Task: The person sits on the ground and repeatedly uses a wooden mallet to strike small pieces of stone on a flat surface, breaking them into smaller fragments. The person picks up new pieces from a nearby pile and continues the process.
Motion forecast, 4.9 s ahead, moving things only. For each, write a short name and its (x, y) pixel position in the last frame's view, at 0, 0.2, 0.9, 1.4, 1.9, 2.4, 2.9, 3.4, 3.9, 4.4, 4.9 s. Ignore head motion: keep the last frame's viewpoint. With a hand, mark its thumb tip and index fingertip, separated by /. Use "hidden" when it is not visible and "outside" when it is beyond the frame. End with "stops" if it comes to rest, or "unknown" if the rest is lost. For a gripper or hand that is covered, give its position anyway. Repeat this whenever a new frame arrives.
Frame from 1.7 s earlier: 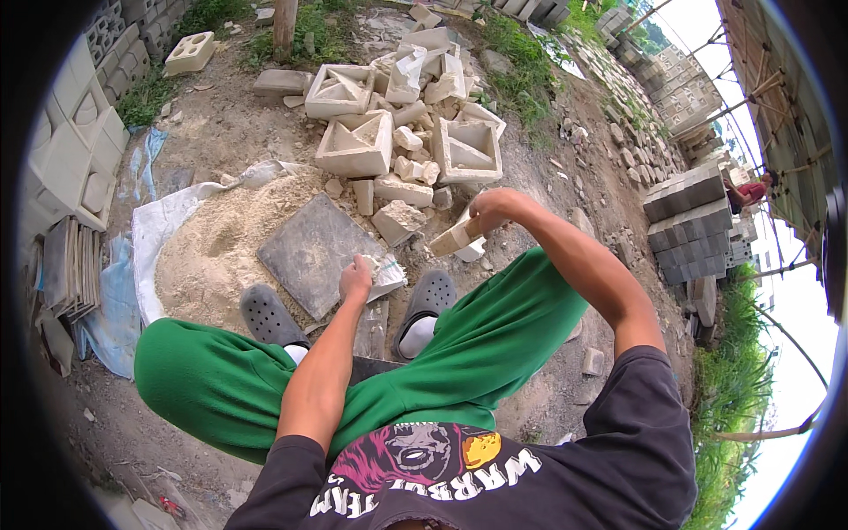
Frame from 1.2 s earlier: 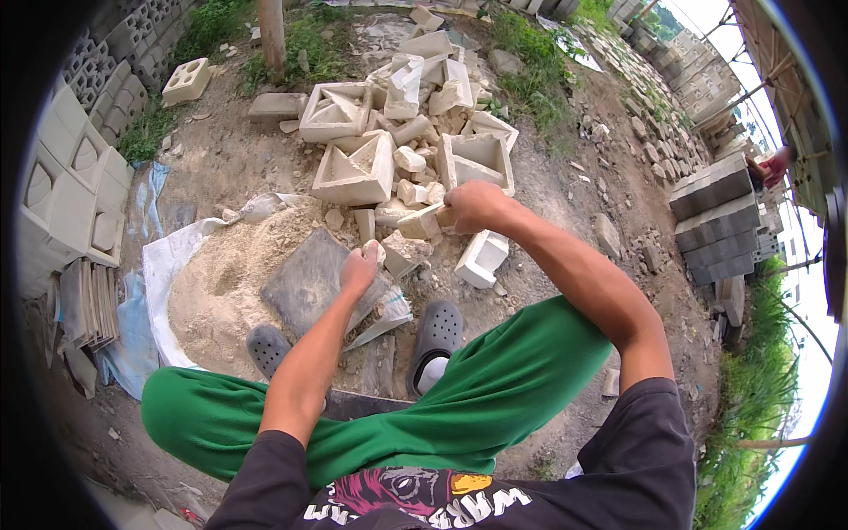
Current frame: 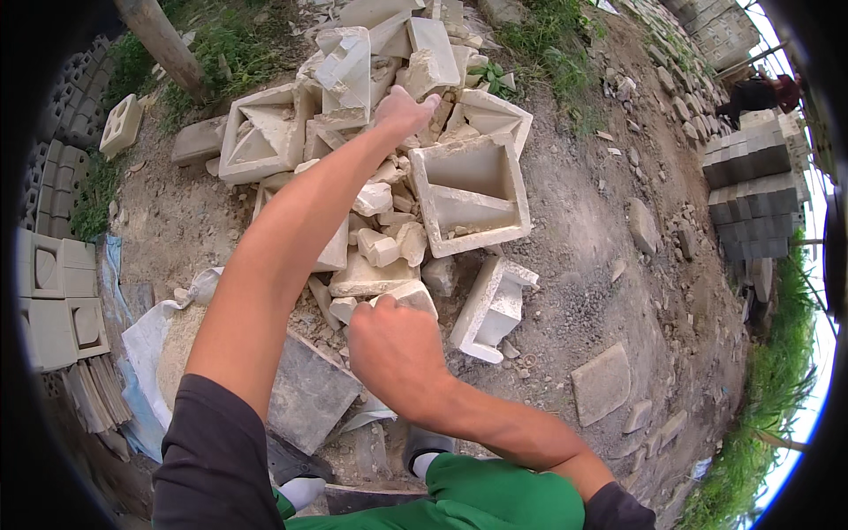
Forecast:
wooden mallet: (408, 299) (400, 297) (391, 288) (400, 302) (408, 308) (409, 295) (415, 303) (283, 395) (287, 392) (334, 351) (361, 321)
rough cream stone piece: (425, 70) (417, 60) (362, 103) (217, 465) (265, 413) (275, 395) (281, 403) (278, 401) (276, 409) (276, 431) (276, 431)
curved cream stone chunk: hidden hidden hidden hidden hidden hidden hidden hidden hidden (249, 401) (309, 342)
left hand: (438, 101)/(401, 101) (445, 75)/(400, 73) (318, 102)/(332, 89) (218, 416)/(209, 408) (310, 386)/(295, 373) (278, 389)/(261, 390) (283, 395)/(268, 396) (274, 390)/(274, 392) (272, 396)/(274, 399) (238, 407)/(240, 409) (296, 348)/(287, 350)
right hand: (368, 332)/(373, 327) (364, 342)/(371, 333) (369, 322)/(375, 322) (387, 280)/(397, 258) (419, 301)/(431, 274) (450, 305)/(455, 281) (439, 338)/(458, 329) (313, 425)/(322, 418) (317, 425)/(329, 419) (349, 393)/(362, 387) (359, 371)/(374, 363)

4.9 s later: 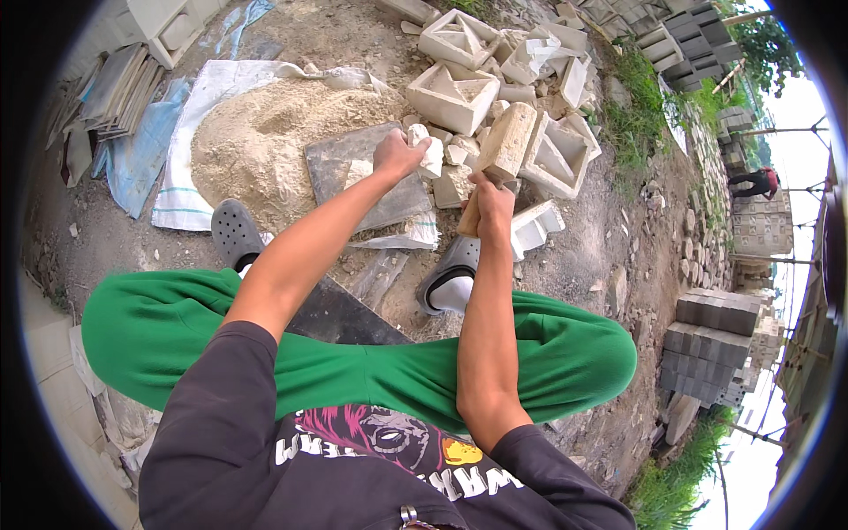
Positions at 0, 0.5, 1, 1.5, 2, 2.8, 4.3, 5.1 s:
wooden mallet: (505, 147) (458, 157) (406, 181) (401, 192) (405, 158) (375, 169) (371, 169) (367, 173)
rough cream stone piece: (359, 174) (363, 182) (360, 171) (344, 183) (342, 182) (339, 180) (337, 186) (333, 190)
curved cream stone chunk: (427, 151) (434, 173) (442, 195) stops
left hand: (428, 142)/(405, 145) (360, 169)/(337, 164) (374, 199)/(352, 165) (342, 187)/(316, 167) (336, 188)/(322, 178) (342, 193)/(323, 183) (340, 195)/(322, 181) (341, 211)/(324, 174)
right hand: (471, 176)/(474, 184) (432, 191)/(436, 200) (386, 217)/(390, 228) (371, 222)/(373, 227) (380, 197)/(385, 205) (377, 211)/(387, 218) (370, 213)/(379, 219) (367, 218)/(375, 226)

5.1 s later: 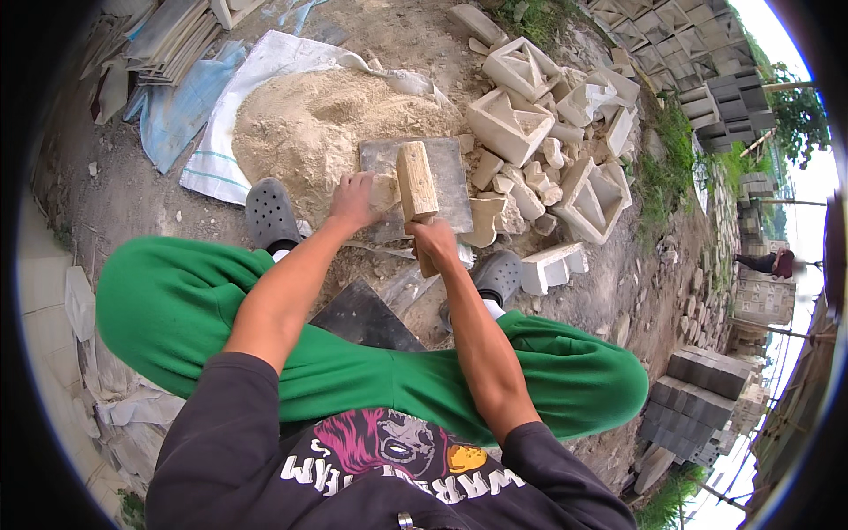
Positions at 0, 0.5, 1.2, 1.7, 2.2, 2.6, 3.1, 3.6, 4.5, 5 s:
wooden mallet: (416, 183) (415, 174) (410, 174) (405, 181) (415, 179) (422, 178) (436, 174) (413, 179) stops
rough cream stone piece: (383, 193) (381, 193) (378, 196) (379, 196) (383, 194) (389, 177) (397, 182) (387, 185) (386, 191) (388, 192)
left hand: (382, 215)/(371, 174) (379, 216)/(366, 178) (377, 217)/(366, 178) (378, 215)/(371, 172) (379, 215)/(379, 175) (390, 185)/(381, 175) (397, 191)/(397, 183) (388, 189)/(387, 179) (389, 209)/(377, 174) (386, 216)/(376, 175)

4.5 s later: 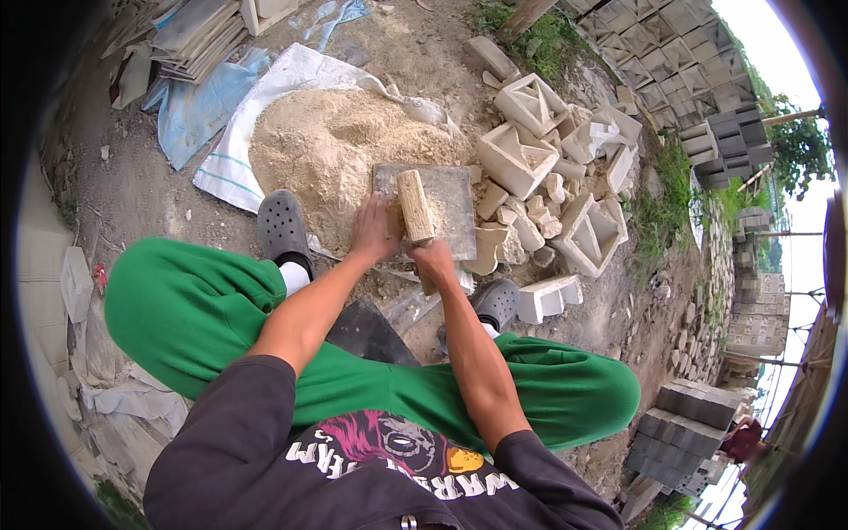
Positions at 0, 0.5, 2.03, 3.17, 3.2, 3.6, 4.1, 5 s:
wooden mallet: (416, 208) (422, 206) (445, 193) (421, 206) (421, 206) (423, 204) (416, 204) (421, 195)
right hand: (411, 247)/(420, 256) (413, 246)/(422, 252) (423, 232)/(425, 239) (413, 248)/(420, 255) (414, 246)/(420, 254) (411, 240)/(418, 249) stops

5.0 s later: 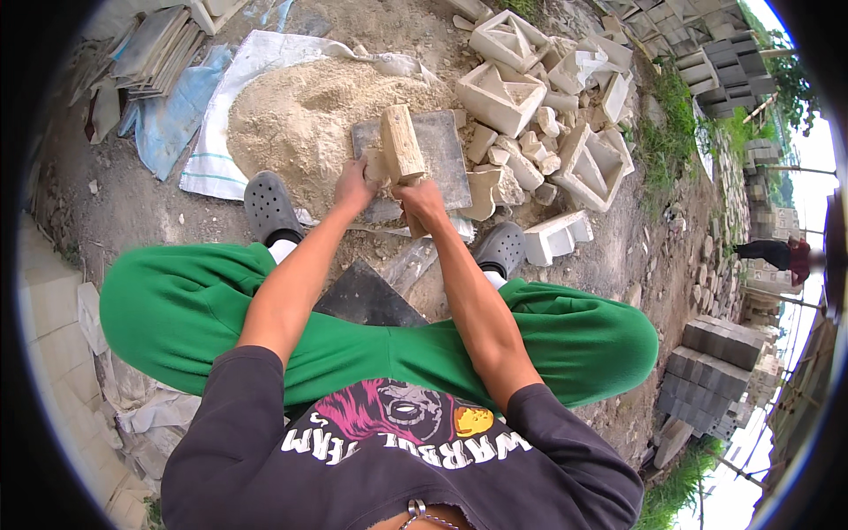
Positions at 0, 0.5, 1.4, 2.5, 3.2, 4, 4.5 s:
right hand: (396, 191)/(405, 197) (402, 191)/(410, 197) (401, 190)/(407, 198) (405, 181)/(415, 189) (410, 174)/(422, 179) (407, 187)/(415, 196) (406, 189)/(417, 194)

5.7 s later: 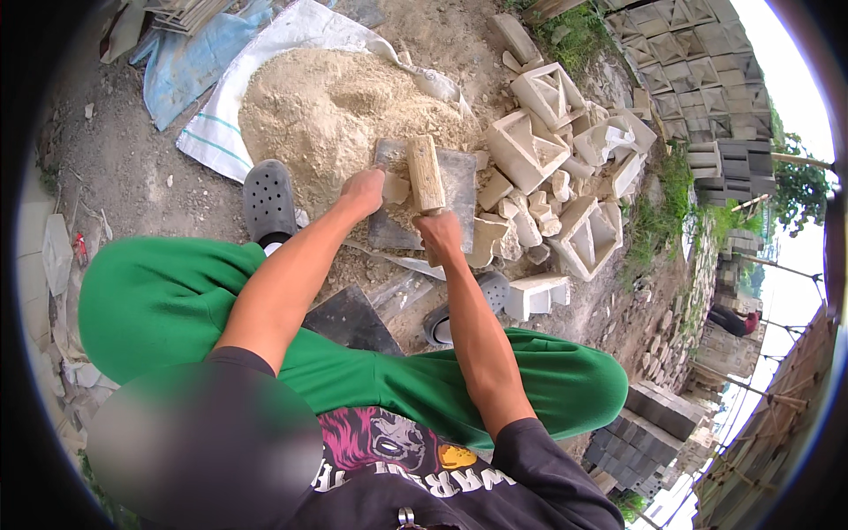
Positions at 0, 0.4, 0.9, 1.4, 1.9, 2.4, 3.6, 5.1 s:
wooden mallet: (425, 176) (434, 174) (439, 175) (438, 174) (438, 176) (443, 176) (471, 186) (463, 178)
rough cream stone piece: (395, 189) (401, 181) (398, 188) (397, 184) (387, 182) (370, 180) (370, 184) (377, 178)
left hand: (372, 191)/(373, 182) (380, 192)/(380, 180) (381, 200)/(381, 181) (384, 202)/(388, 174) (388, 207)/(381, 171) (382, 195)/(358, 165) (411, 224)/(420, 193) (397, 192)/(410, 181)
right hand: (420, 221)/(424, 229) (415, 218)/(420, 222) (425, 219)/(429, 222) (421, 218)/(425, 224) (415, 215)/(418, 219) (419, 214)/(421, 221) (446, 226)/(448, 234) (427, 213)/(430, 217)

